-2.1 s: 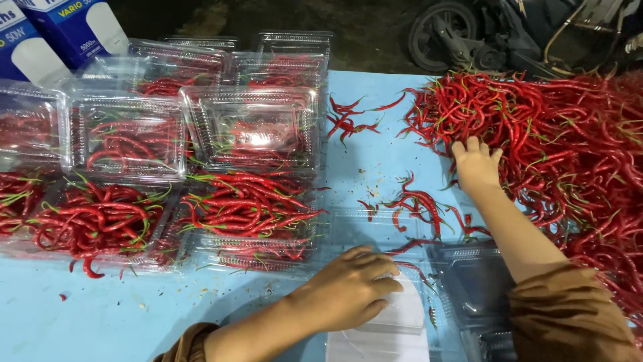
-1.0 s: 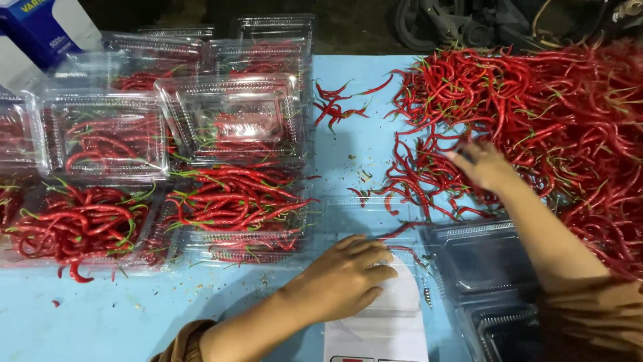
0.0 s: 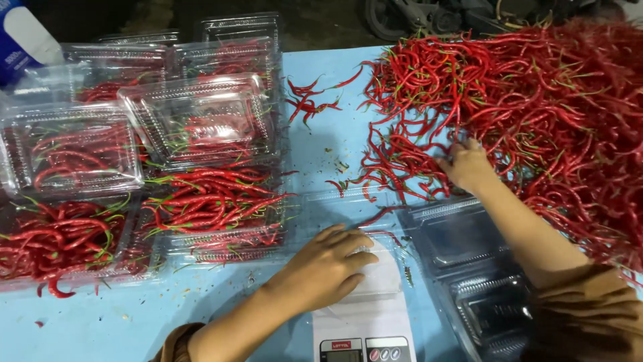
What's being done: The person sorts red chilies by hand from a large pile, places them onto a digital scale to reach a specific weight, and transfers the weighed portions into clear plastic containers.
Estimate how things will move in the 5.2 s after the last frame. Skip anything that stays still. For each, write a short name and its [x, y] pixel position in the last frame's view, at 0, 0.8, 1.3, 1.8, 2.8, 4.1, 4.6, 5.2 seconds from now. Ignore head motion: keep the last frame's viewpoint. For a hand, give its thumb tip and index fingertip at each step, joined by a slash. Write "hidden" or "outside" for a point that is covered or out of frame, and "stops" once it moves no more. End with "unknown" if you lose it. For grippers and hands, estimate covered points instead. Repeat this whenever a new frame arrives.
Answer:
long red chili: hidden hidden [440, 133] [348, 280] [337, 285] [348, 288] stops
small bunch of red chilies: hidden hidden hidden hidden hidden [425, 166] [419, 168] [431, 152]
left hand: [360, 277]/[373, 261] [358, 280]/[369, 264] [359, 281]/[370, 263] [327, 288]/[340, 259] [325, 271]/[344, 247] [335, 280]/[349, 256] stops
right hand: [435, 159]/[452, 152] [413, 169]/[412, 150] [442, 141]/[442, 130] [371, 258]/[354, 252] [378, 277]/[381, 282] [431, 159]/[426, 156] [413, 172]/[420, 154] [437, 142]/[444, 134]

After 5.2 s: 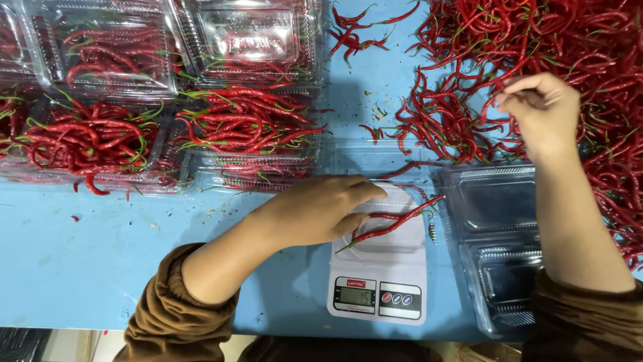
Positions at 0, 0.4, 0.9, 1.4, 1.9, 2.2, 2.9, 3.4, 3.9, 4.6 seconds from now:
small bunch of red chilies: [494, 103] [452, 164] [417, 199] [395, 217] [387, 227] stops
curved red chili: hidden hidden hidden hidden hidden hidden [485, 123] [479, 134] [497, 110] [495, 88]
left hand: [364, 220]/[382, 198] [362, 221]/[379, 199] [361, 217]/[378, 198] [360, 209]/[376, 194] [378, 266]/[391, 222] [378, 287]/[401, 222] [383, 272]/[408, 210] [389, 246]/[404, 202] [388, 243]/[400, 202] [386, 237]/[399, 200]
right hand: [496, 97]/[508, 87] [451, 170]/[450, 168] [439, 204]/[434, 213] [419, 216]/[409, 208] [458, 137]/[478, 110] [454, 138]/[466, 110] [488, 128]/[489, 116] [479, 146]/[482, 131] [514, 106]/[514, 101] [524, 90]/[520, 87]

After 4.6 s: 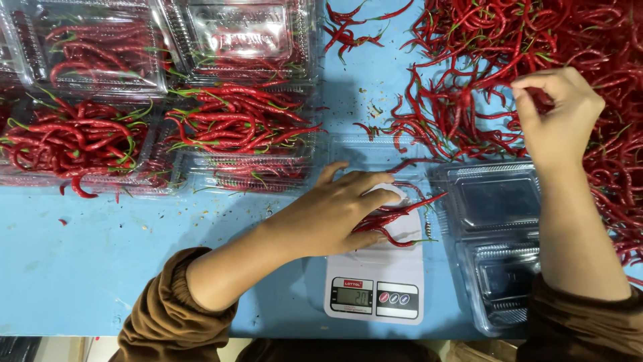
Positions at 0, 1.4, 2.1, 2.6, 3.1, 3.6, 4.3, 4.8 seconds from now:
curved red chili: [490, 85] [495, 199] [400, 232] [408, 235] stops
bunch of curly red chilies: hidden hidden hidden hidden hidden [468, 118] [462, 122] [451, 130]
left hand: [381, 237]/[394, 199] [365, 207]/[361, 203] [361, 200]/[374, 189] [363, 205]/[373, 191] stops
right hand: [519, 87]/[515, 84] [481, 197]/[468, 165] [414, 224]/[400, 229] [471, 133]/[464, 115] [438, 139]/[461, 97] [461, 134]/[466, 115] [460, 137]/[467, 125] [448, 145]/[452, 123]

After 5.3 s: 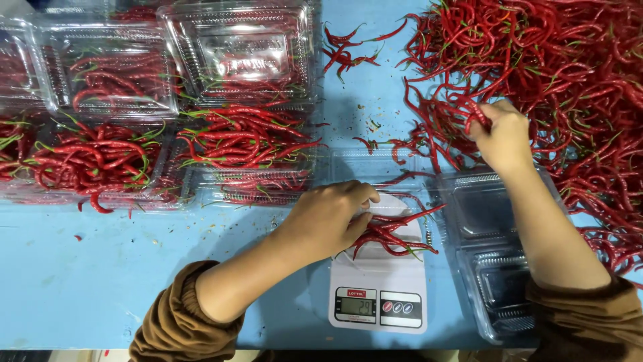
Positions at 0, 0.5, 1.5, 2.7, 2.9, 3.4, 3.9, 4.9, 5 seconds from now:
bunch of curly red chilies: [476, 115] [517, 81] [568, 83] [447, 138] [448, 138] [492, 116] [459, 142] [471, 135] [472, 135]
left hand: [365, 215]/[372, 203] [371, 217]/[382, 197] [361, 226]/[373, 214] [363, 226]/[366, 221] [358, 222]/[364, 220] [354, 214]/[361, 213] [370, 240]/[375, 216] [372, 244]/[370, 219] [372, 244]/[369, 219]
right hand: [475, 123]/[472, 119] [517, 90]/[514, 83] [562, 99]/[576, 76] [454, 158]/[455, 142] [455, 158]/[454, 142] [490, 133]/[483, 111] [464, 158]/[466, 143] [474, 148]/[473, 140] [482, 151]/[475, 139]

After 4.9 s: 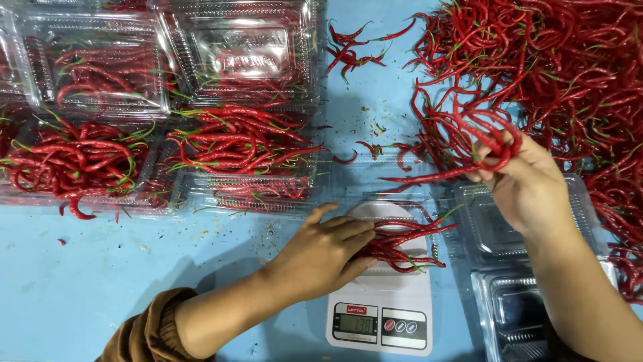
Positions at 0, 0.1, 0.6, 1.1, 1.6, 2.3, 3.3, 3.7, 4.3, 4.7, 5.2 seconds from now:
bunch of curly red chilies: [484, 148] [485, 147] [451, 196] [439, 206] [430, 207] [452, 196] [454, 189] [419, 195] [408, 205] [401, 209] [415, 204]
left hand: [374, 263]/[372, 235] [374, 263]/[372, 235] [356, 235]/[358, 222] [358, 230]/[365, 228] [355, 234]/[367, 225] [352, 233]/[362, 231] [372, 260]/[383, 235] [379, 277]/[390, 251] [380, 272]/[385, 244] [370, 255]/[377, 243] [367, 246]/[374, 243]
right hand: [487, 161]/[486, 153] [495, 164]/[489, 151] [462, 202]/[465, 207] [452, 214]/[452, 219] [456, 204]/[437, 195] [473, 197]/[473, 185] [471, 185]/[468, 184] [442, 191]/[434, 200] [406, 217]/[413, 204] [408, 225]/[411, 214] [426, 216]/[430, 206]

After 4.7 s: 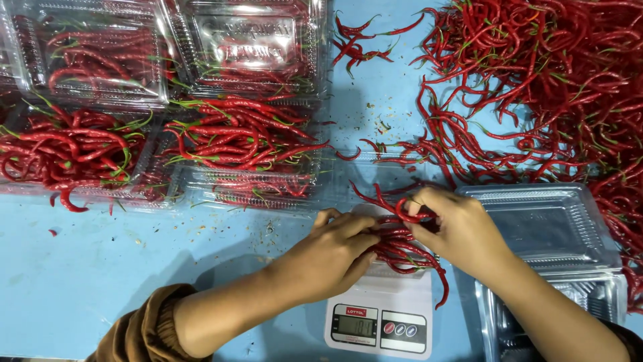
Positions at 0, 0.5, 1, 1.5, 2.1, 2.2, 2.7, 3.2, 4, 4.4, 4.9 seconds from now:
bunch of curly red chilies: [408, 210] [423, 206] [426, 202] [412, 232] [407, 235] [408, 235] [403, 231] stops
handful of red chilies: hidden hidden hidden hidden hidden hidden hidden [441, 134] [483, 122] [550, 110] [473, 229]
left hand: [373, 256]/[380, 244] [371, 247]/[378, 244] [348, 244]/[355, 237] [369, 246]/[380, 229] [377, 253]/[370, 244] [376, 250]/[371, 243] [370, 237]/[378, 215] [349, 248]/[370, 230] [352, 250]/[372, 234] [353, 254]/[373, 238] [356, 256]/[374, 233]
right hand: [412, 226]/[416, 215] [432, 218]/[436, 208] [430, 214]/[441, 205] [417, 241]/[421, 239] [417, 254]/[420, 248] [417, 253]/[414, 240] [443, 195]/[434, 179] [429, 151]/[436, 125] [481, 111]/[488, 105] [559, 100]/[587, 87] [475, 229]/[477, 213]

